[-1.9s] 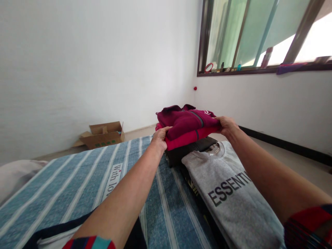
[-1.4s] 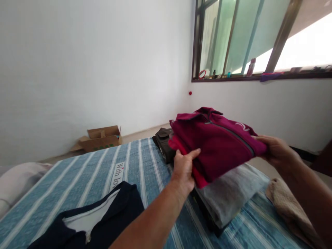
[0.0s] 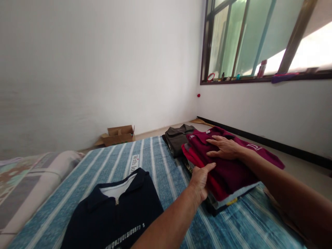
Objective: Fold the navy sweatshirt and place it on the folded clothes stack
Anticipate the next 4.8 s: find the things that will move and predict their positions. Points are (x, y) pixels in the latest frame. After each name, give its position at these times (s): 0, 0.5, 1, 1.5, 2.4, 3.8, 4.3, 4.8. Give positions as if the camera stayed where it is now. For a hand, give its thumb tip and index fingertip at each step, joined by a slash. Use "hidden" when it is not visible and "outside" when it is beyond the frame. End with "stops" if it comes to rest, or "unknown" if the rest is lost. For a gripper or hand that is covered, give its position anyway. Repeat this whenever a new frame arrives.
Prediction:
folded olive zip jacket: (179, 137) (179, 137) (179, 137) (179, 137) (179, 137) (175, 133) (176, 129) (175, 123)
left hand: (217, 164)/(214, 161) (222, 173)/(212, 167) (216, 200)/(205, 188) (207, 212)/(203, 207) (180, 170)/(177, 172) (178, 136)/(174, 136) (174, 125)/(171, 124) (165, 115)/(164, 112)
right hand: (208, 153)/(207, 139) (209, 160)/(207, 145) unknown

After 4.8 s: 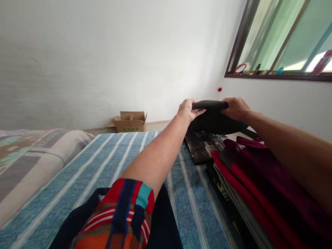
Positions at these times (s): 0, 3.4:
folded maroon and red tops: (275, 190) (294, 192)
folded olive zip jacket: (214, 118) (145, 164)
left hand: (198, 103)/(195, 99) (286, 192)/(255, 173)
right hand: (223, 111)/(221, 107) (324, 171)/(314, 176)

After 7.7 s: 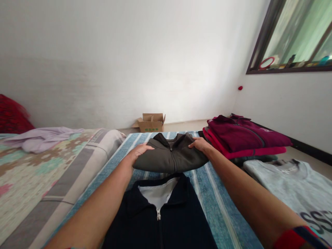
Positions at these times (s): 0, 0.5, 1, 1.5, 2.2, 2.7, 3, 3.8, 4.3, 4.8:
folded olive zip jacket: (170, 154) (181, 136) (249, 117) (249, 128) (241, 129) (235, 130) (236, 130) (236, 130) (259, 128) (259, 128)
left hand: (155, 149)/(155, 145) (166, 131)/(164, 122) (224, 116)/(221, 112) (229, 124)/(226, 122) (236, 134)/(230, 132) (236, 137)/(230, 133) (235, 137)/(229, 133) (217, 164)/(213, 160) (143, 222)/(143, 210) (167, 238)/(153, 208)
right hand: (188, 147)/(187, 143) (206, 124)/(198, 118) unknown

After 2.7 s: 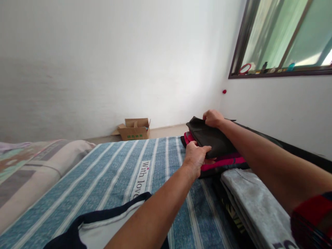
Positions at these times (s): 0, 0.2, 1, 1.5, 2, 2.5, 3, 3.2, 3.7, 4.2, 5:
folded olive zip jacket: (213, 138) (214, 138) (214, 137) (234, 133) stops
navy half-zip sweatshirt: (106, 227) (106, 227) (106, 227) (106, 227) (106, 227) (106, 227) (106, 227) (106, 227) outside outside outside
left hand: (212, 147)/(206, 142) (211, 147)/(205, 143) (186, 188)/(184, 181) outside outside outside outside outside outside outside (331, 225)/(288, 191)
right hand: (205, 124)/(202, 122) (203, 132)/(200, 132) (220, 127)/(218, 130) (197, 218)/(194, 211) outside/(127, 237) outside outside outside outside outside outside

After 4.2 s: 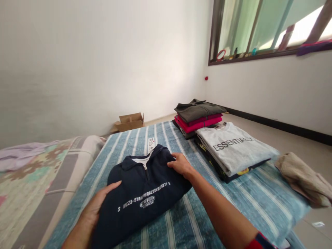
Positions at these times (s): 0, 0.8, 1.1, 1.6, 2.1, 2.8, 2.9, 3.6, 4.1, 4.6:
navy half-zip sweatshirt: (145, 190) (243, 131) (238, 138) (234, 135) stops
left hand: (125, 180)/(127, 184) (218, 128)/(212, 125) (217, 138)/(212, 135) (211, 136)/(203, 130) (227, 140)/(214, 133) (248, 154)/(231, 141) (248, 154)/(232, 141) (252, 161)/(246, 141) (248, 157)/(250, 142) (240, 160)/(238, 144)
right hand: (169, 166)/(167, 160) (252, 122)/(247, 119) (245, 133)/(245, 134) (246, 127)/(249, 126) (226, 124)/(223, 127) (233, 136)/(232, 140) (234, 137)/(232, 140) (252, 141)/(250, 135) (254, 137)/(252, 135) (256, 137)/(254, 138)

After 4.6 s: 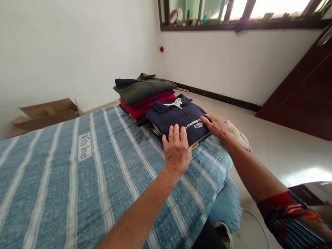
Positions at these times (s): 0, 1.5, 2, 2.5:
dark smartphone: (223, 187) hidden hidden (274, 183)
left hand: (188, 143)/(185, 127) (204, 202)/(211, 196) (200, 205)/(207, 200) (200, 204)/(206, 199)

